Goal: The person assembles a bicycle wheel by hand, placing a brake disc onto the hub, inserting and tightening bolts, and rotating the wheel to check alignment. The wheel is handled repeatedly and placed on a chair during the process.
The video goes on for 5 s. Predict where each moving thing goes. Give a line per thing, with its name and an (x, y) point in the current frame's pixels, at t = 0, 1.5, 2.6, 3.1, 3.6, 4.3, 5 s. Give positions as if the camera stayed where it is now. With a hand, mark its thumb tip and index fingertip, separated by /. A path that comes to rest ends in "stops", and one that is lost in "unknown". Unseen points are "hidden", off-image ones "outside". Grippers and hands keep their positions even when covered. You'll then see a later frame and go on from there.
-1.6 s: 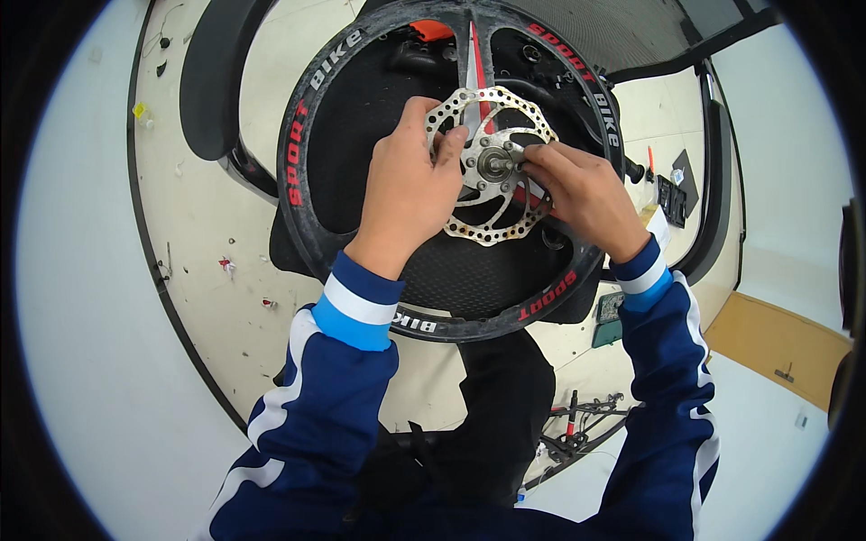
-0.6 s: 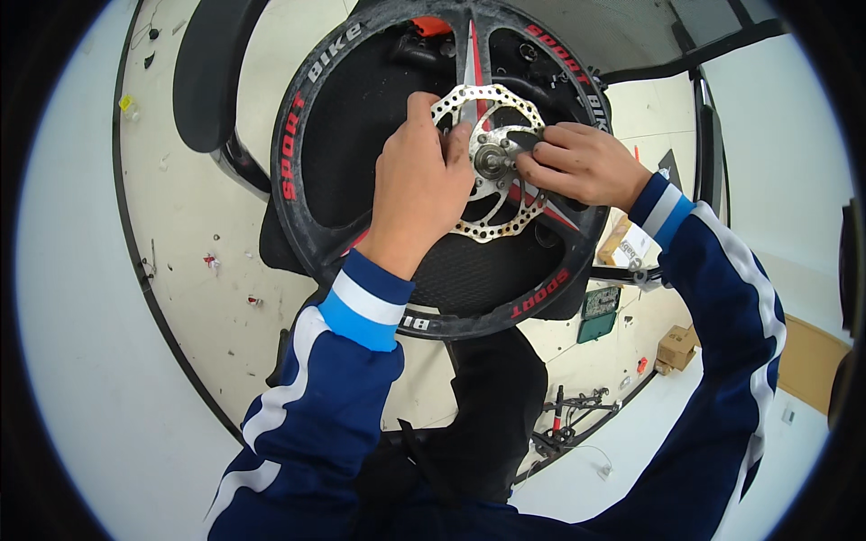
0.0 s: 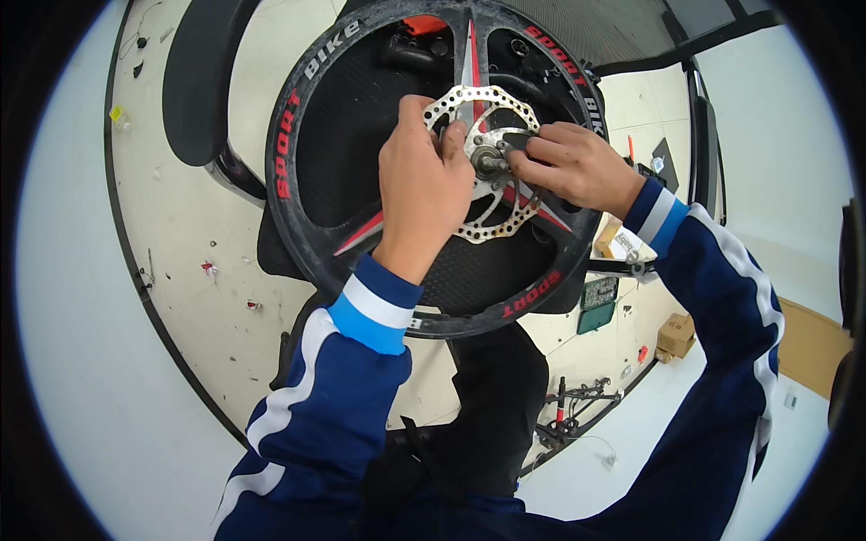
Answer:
black three-spoke bicycle wheel with brake disc: (457, 162) (457, 162) (608, 189) hidden hidden outside hidden
left hand: (459, 123)/(438, 113) (314, 130)/(296, 119) (309, 154)/(300, 171) unknown
right hand: (532, 171)/(517, 158) (594, 189)/(600, 166) (804, 253)/(746, 229) unknown

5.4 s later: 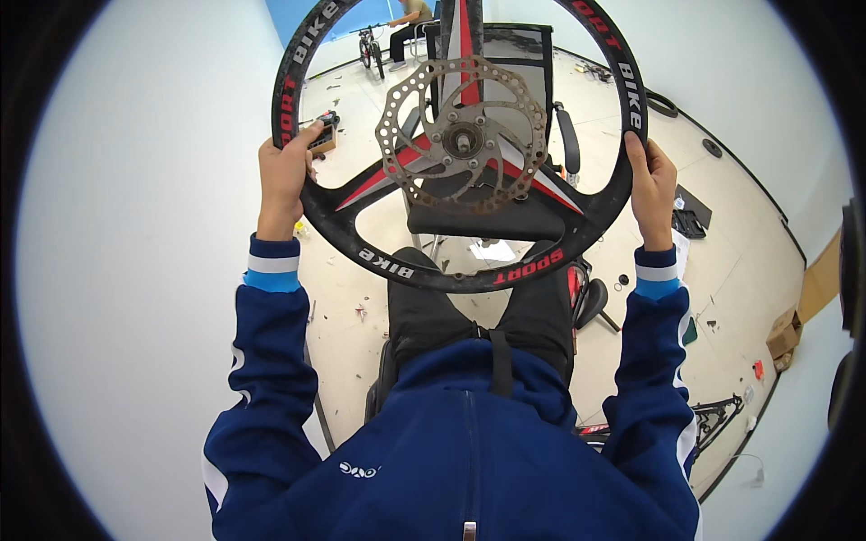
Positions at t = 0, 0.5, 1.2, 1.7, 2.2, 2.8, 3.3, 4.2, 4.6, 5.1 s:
black three-spoke bicycle wheel with brake disc: (463, 133) (467, 137) (466, 140) (463, 124) (452, 118) (437, 97) (432, 95) (712, 136) (646, 304) (675, 321)
left hand: (318, 123)/(314, 143) (322, 120)/(321, 136) (323, 111)/(315, 133) (319, 107)/(302, 136) (315, 114)/(303, 140) (300, 117)/(290, 147) (237, 138)/(266, 141) (289, 167)/(309, 187) (318, 248)/(330, 267) (340, 329)/(340, 345)
right hand: (630, 134)/(620, 146) (625, 146)/(615, 156) (606, 163)/(633, 149) (509, 180)/(535, 157) (507, 164)/(523, 149) (499, 136)/(516, 114) (509, 106)/(526, 88) (683, 170)/(684, 197) (623, 319)/(631, 337) (647, 331)/(646, 352)

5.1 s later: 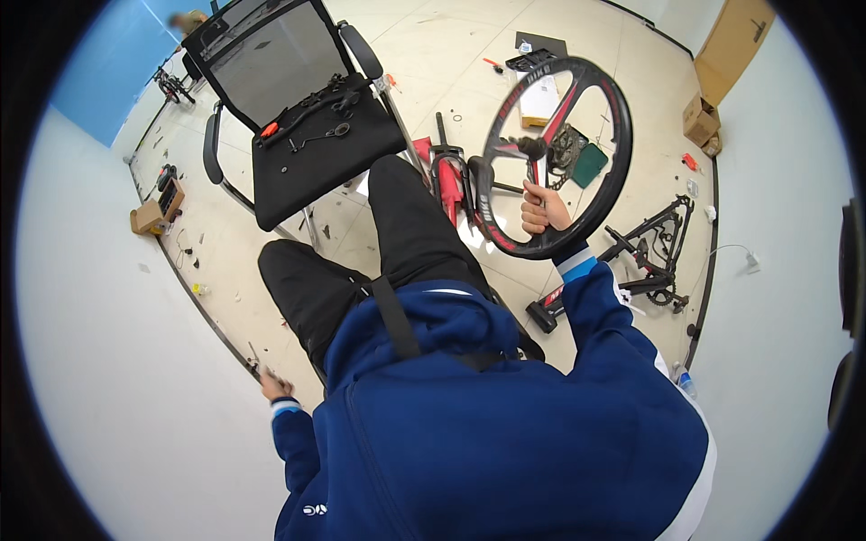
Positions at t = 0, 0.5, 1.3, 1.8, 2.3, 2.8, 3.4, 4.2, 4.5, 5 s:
black three-spoke bicycle wheel with brake disc: (552, 154) (534, 93) (490, 61) outside (238, 103) (266, 140) (284, 137) (255, 82) (256, 77) (262, 118)
left hand: (259, 363)/(269, 378) (288, 394)/(298, 399) (299, 406)/(308, 410) (296, 405)/(306, 411) (306, 420)/(318, 423) (311, 434)/(323, 438) (317, 418)/(328, 424) (337, 417)/(346, 423) stops
right hand: (527, 179)/(540, 201) (514, 131)/(533, 164) (471, 128)/(501, 176) (408, 29)/(418, 51) (261, 114)/(274, 106) (295, 148)/(308, 145) (317, 146)/(328, 143) (271, 117)/(290, 116) (266, 131)/(280, 129) (296, 125)/(309, 123)

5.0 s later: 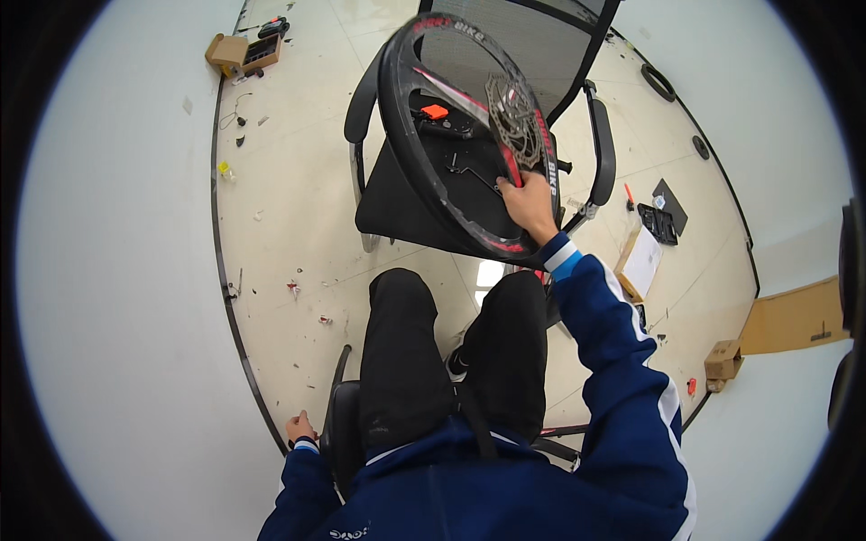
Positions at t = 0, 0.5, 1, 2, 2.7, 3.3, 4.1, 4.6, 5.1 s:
black three-spoke bicycle wheel with brake disc: (474, 133) (480, 155) (468, 166) stops
black hex key: (472, 173) hidden hidden hidden (527, 179) (500, 164) (429, 182) hidden hidden
black hex key: hidden hidden hidden hidden hidden hidden (511, 187) (522, 152) (501, 176)
left hand: (303, 410)/(305, 418) (300, 417)/(303, 425) (301, 409)/(304, 418) (438, 187)/(428, 190) (432, 141)/(429, 144) (478, 152)/(475, 144) (420, 155)/(414, 155) (505, 168)/(503, 163) (492, 185)/(492, 181)
right hand: (501, 178)/(511, 184) (473, 191)/(487, 202) (452, 199)/(462, 210) (502, 196)/(507, 188) (551, 193)/(551, 198) (521, 182)/(518, 187) (514, 194)/(519, 195) (520, 164)/(513, 166) (513, 173)/(529, 153)

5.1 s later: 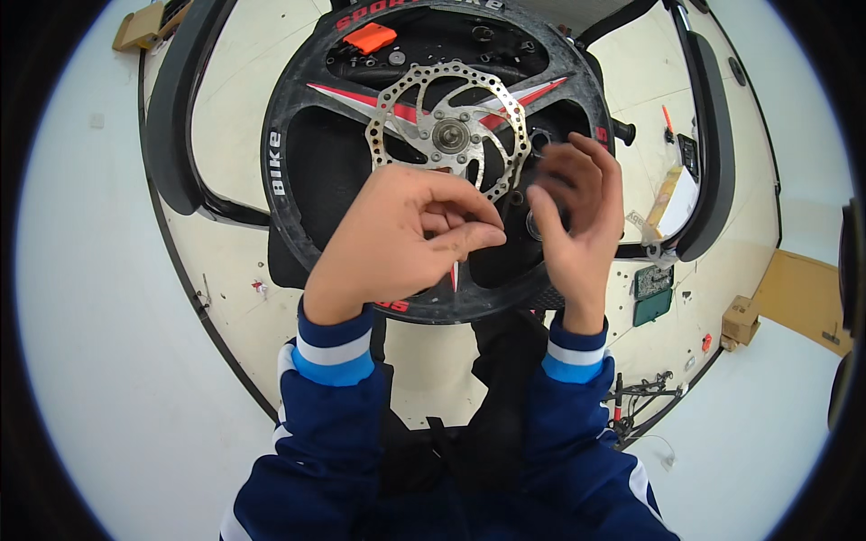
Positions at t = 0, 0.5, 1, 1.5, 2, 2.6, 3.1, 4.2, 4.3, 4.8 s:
black hex key: (510, 210) (463, 205) (454, 157) (463, 162) (469, 165) (476, 159) (488, 146) (516, 137) (514, 138) (526, 135)
left hand: (490, 238)/(489, 224) (453, 176)/(455, 168) (399, 123)/(394, 153) (411, 134)/(420, 148) (417, 137)/(422, 141) (419, 136)/(421, 140) (466, 155)/(427, 141) (452, 124)/(431, 131) (447, 121)/(424, 131) (439, 120)/(418, 131)
right hand: (536, 188)/(572, 139) (489, 194)/(492, 192) (489, 157)/(488, 147) (494, 153)/(484, 140) (505, 153)/(493, 139) (528, 152)/(492, 139) (513, 147)/(499, 131) (525, 148)/(545, 124) (522, 149)/(541, 124) (565, 116)/(564, 113)

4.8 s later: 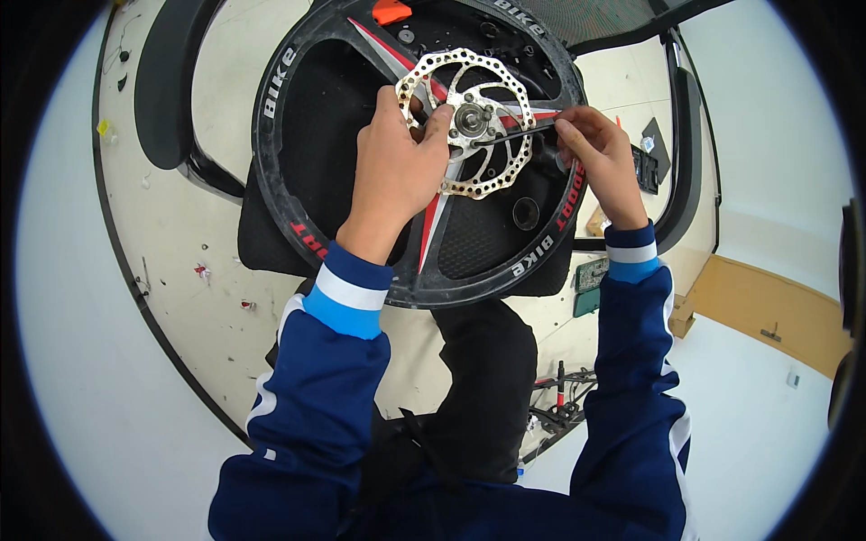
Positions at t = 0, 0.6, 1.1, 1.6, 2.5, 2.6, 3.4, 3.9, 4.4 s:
black hex key: (517, 134) (510, 117) (504, 130) (492, 123) (517, 122) (527, 122) (521, 126) (504, 115) (504, 115)
left hand: (448, 107)/(421, 114) (443, 111)/(421, 122) (467, 91)/(420, 68) (460, 97)/(411, 72) (476, 97)/(425, 66) (474, 99)/(423, 69) (478, 98)/(428, 67) (479, 99)/(433, 69) (485, 95)/(436, 67)
right hand: (559, 123)/(555, 119) (544, 82)/(530, 77) (534, 46)/(547, 70) (498, 43)/(499, 54) (538, 45)/(568, 77) (559, 44)/(586, 73) (529, 47)/(531, 48) (476, 22)/(481, 35) (460, 23)/(467, 39)

